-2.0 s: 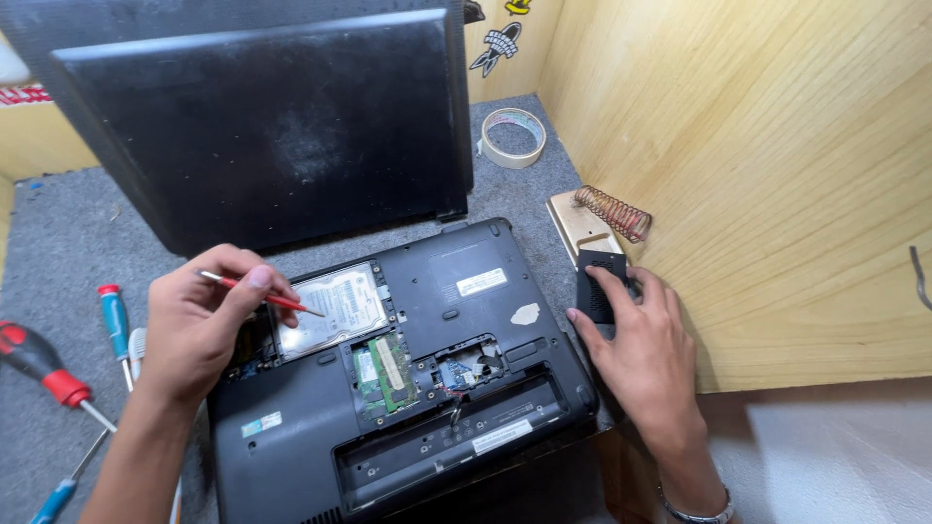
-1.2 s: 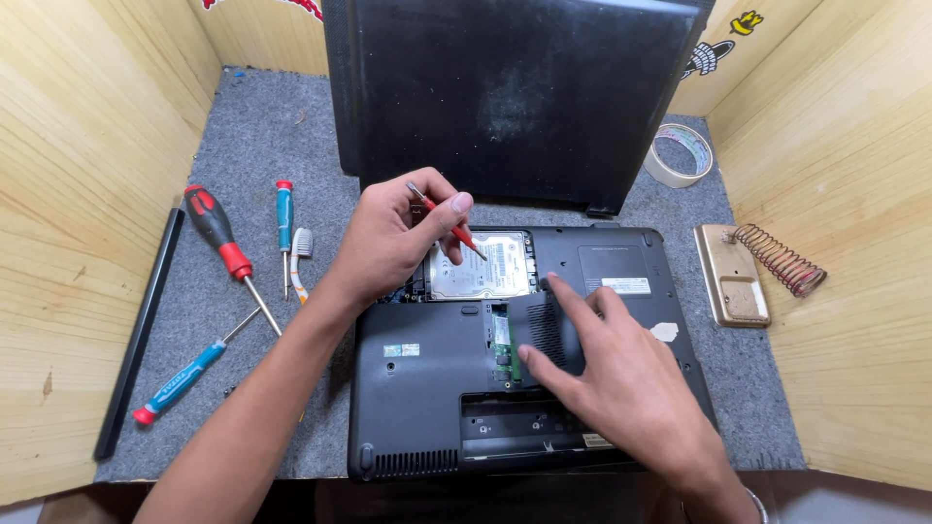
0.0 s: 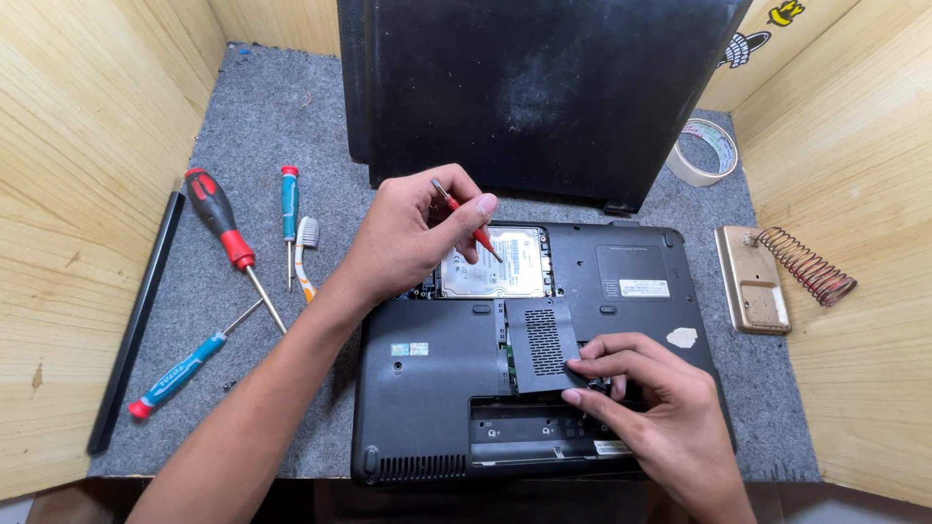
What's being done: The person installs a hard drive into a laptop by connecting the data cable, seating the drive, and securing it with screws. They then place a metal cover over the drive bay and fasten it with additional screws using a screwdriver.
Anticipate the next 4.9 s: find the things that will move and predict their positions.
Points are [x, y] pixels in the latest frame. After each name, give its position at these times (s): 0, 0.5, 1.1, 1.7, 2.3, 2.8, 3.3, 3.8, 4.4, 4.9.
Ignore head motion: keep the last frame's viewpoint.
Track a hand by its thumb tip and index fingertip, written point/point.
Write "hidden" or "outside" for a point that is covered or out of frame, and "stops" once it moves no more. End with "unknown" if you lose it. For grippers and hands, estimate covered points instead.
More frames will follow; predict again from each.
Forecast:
small red precision screwdriver: [467, 221] [471, 225] [474, 225] [481, 228] [469, 230] [458, 235] [453, 239] [453, 237] [473, 226] [474, 229]
black vented laptop cover panel: [543, 344] [533, 343] [524, 339] [518, 345] [655, 305] [659, 308] [661, 305] [656, 308] [603, 344] [600, 325]
left hand: [494, 203]/[478, 225] [497, 206]/[484, 229] [503, 207]/[489, 229] [508, 214]/[493, 234] [498, 215]/[482, 235] [486, 220]/[473, 241] [483, 223]/[466, 247] [483, 221]/[468, 244] [503, 213]/[483, 231] [501, 218]/[489, 234]
right hand: [567, 394]/[569, 369] [552, 397]/[562, 382] [566, 387]/[564, 365] [509, 383]/[531, 311] [657, 315]/[666, 224] [675, 312]/[687, 272] [684, 287]/[669, 276] [664, 269]/[650, 260] [591, 321]/[595, 309] [615, 314]/[615, 279]

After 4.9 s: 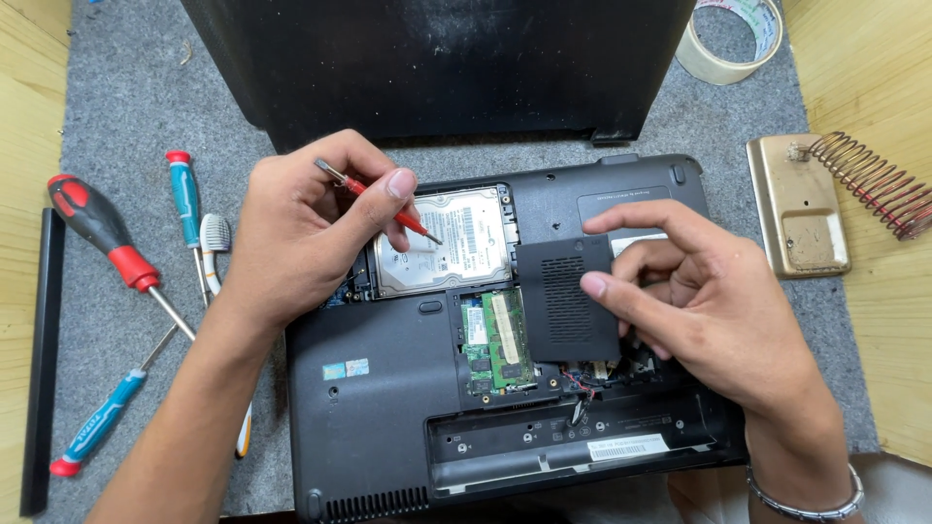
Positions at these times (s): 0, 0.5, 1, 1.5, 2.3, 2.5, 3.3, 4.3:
small red precision screwdriver: [379, 201] [379, 209] [373, 218] [268, 195] [286, 202] [270, 201] [320, 193] [351, 203]
black vented laptop cover panel: [568, 298] [515, 333] [511, 339] [577, 244] [500, 334] [492, 328] [494, 353] [502, 345]
left hand: [411, 181]/[404, 202] [411, 185]/[400, 216] [396, 186]/[397, 224] [277, 182]/[342, 237] [314, 193]/[352, 246] [294, 197]/[341, 254] [362, 185]/[381, 241] [399, 196]/[406, 250]
right hand: [586, 284]/[585, 235] [574, 309]/[529, 248] [547, 331]/[510, 274] [624, 248]/[654, 220] [471, 359]/[402, 262] [508, 382]/[462, 274] [502, 420]/[462, 288] [511, 409]/[493, 297]

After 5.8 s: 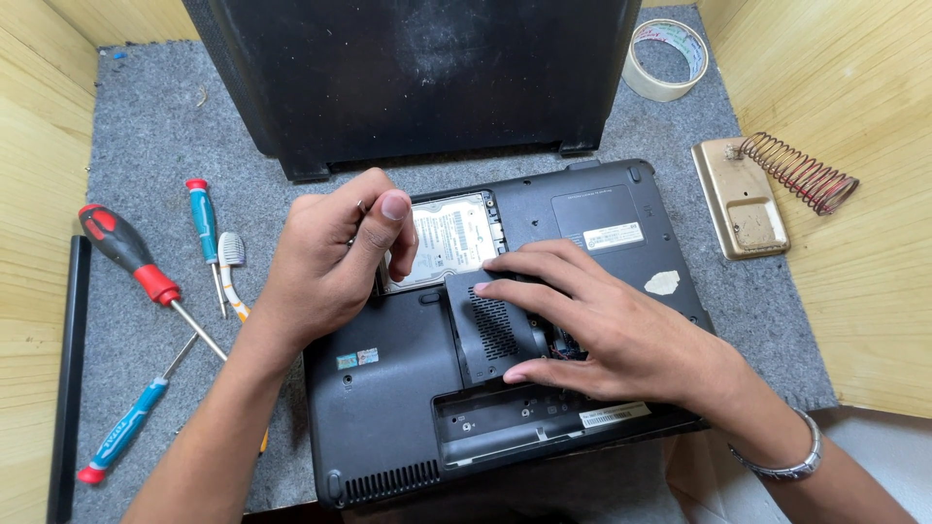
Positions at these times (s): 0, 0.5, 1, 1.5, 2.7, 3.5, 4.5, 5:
small red precision screwdriver: [363, 213] [364, 237] [374, 234] [395, 256] hidden hidden [442, 305] [447, 338]
black vented laptop cover panel: [491, 325] [479, 336] [484, 345] [489, 343] [493, 345] [498, 339] [488, 338] [487, 336]
left hand: [399, 199]/[401, 250] [405, 213]/[404, 269] [409, 221]/[407, 276] [435, 252]/[407, 283] [487, 413]/[487, 338] [493, 421]/[499, 333] [472, 370]/[473, 293] [474, 369]/[432, 338]
right hand: [508, 379]/[479, 286] [489, 395]/[471, 299] [494, 401]/[472, 306] [508, 402]/[482, 304] [553, 310]/[526, 273] [544, 321]/[523, 291] [516, 389]/[496, 320] [504, 388]/[495, 318]

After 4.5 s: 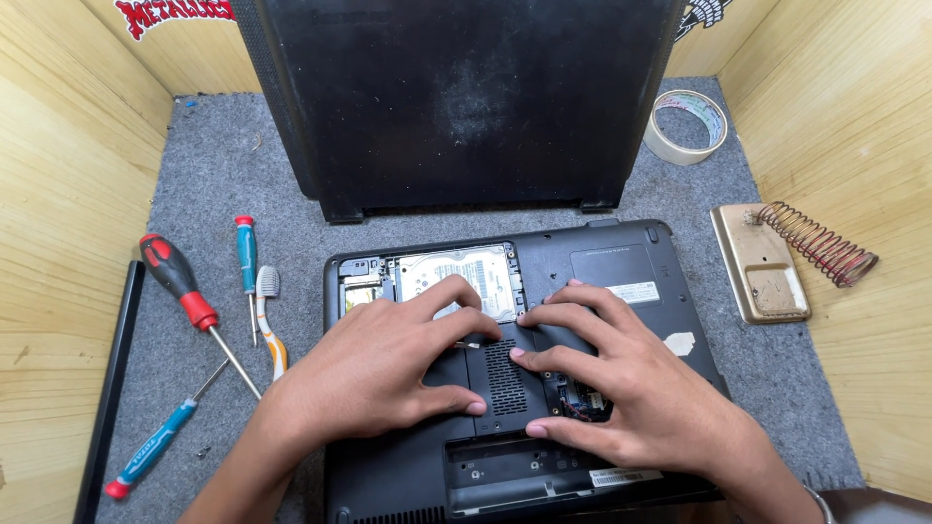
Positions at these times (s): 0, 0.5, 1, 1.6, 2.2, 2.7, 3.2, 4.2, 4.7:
small red precision screwdriver: [463, 344] [466, 375] [482, 368] [370, 312] [444, 291] [432, 317] [431, 354] [446, 378] [449, 382]
black vented laptop cover panel: [505, 378] [504, 376] [503, 377] [469, 391] stops
left hand: [488, 408]/[493, 334] [490, 408]/[451, 374] [493, 409]/[462, 370] [405, 301]/[476, 270] [437, 269]/[475, 281] [432, 306]/[469, 320] [439, 347]/[455, 369] [460, 397]/[474, 404] [462, 399]/[469, 409]
right hand: [529, 431]/[514, 362] [517, 429]/[513, 360] [517, 423]/[510, 367] [537, 348]/[550, 343] [548, 275]/[541, 267] [475, 418]/[486, 408] [501, 427]/[489, 394] [503, 421]/[498, 404] [503, 417]/[498, 406]

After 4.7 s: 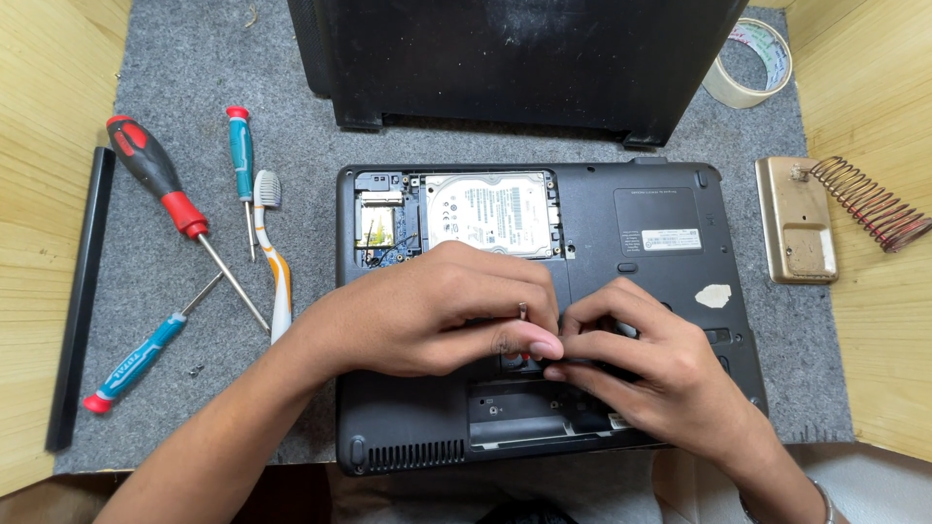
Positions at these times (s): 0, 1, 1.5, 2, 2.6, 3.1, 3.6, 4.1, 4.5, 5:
small red precision screwdriver: [526, 326] [531, 330] [562, 366] [576, 357] [582, 357] [592, 354] [580, 376] [585, 369] [581, 382] [602, 397]
left hand: [550, 347]/[542, 357] [554, 363]/[550, 363] [576, 383]/[615, 365] [555, 347]/[589, 370] [570, 364]/[609, 374] [547, 351]/[637, 357] [525, 370]/[628, 384] [533, 368]/[619, 381] [573, 396]/[624, 397] [572, 380]/[615, 389]
right hand: [553, 365]/[549, 353] [559, 363]/[555, 363] [558, 373]/[581, 383] [542, 378]/[554, 377] [557, 364]/[566, 379] [556, 355]/[570, 382] [547, 364]/[585, 398] [572, 375]/[551, 395] [557, 392]/[562, 390] [576, 397]/[579, 380]

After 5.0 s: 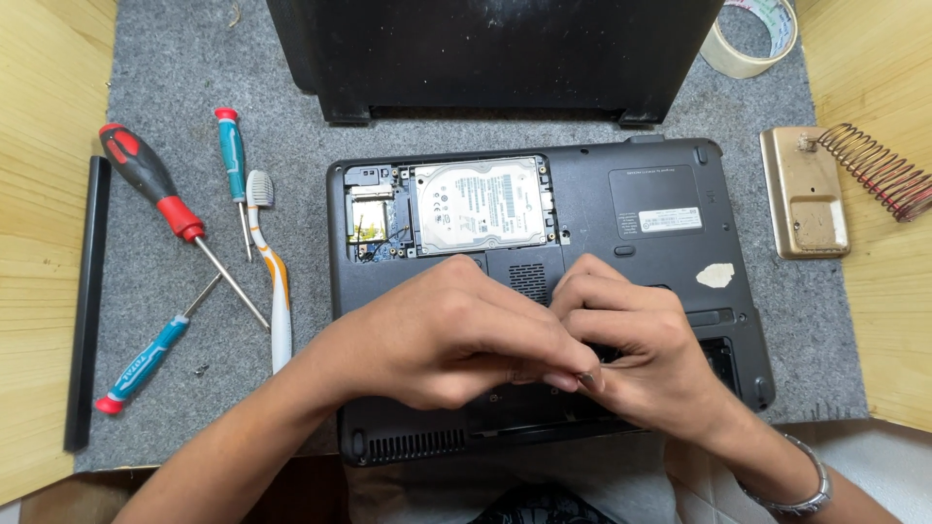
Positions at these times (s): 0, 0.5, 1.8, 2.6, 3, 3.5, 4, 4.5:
small red precision screwdriver: [581, 378] [564, 365] [577, 200] [573, 179] [574, 191] [582, 205] [593, 206] [599, 194]
left hand: [551, 362]/[594, 370] [550, 365]/[590, 384] [573, 179]/[587, 191] [574, 167]/[587, 184] [573, 179]/[585, 199] [573, 212]/[598, 212] [582, 200]/[609, 214] [603, 199]/[644, 153]
right hand: [553, 380]/[564, 362] [521, 367]/[554, 360] [693, 252]/[666, 245] [628, 290]/[603, 270] [627, 291]/[602, 273] [630, 292]/[606, 271] [590, 249]/[597, 250] [585, 232]/[579, 224]

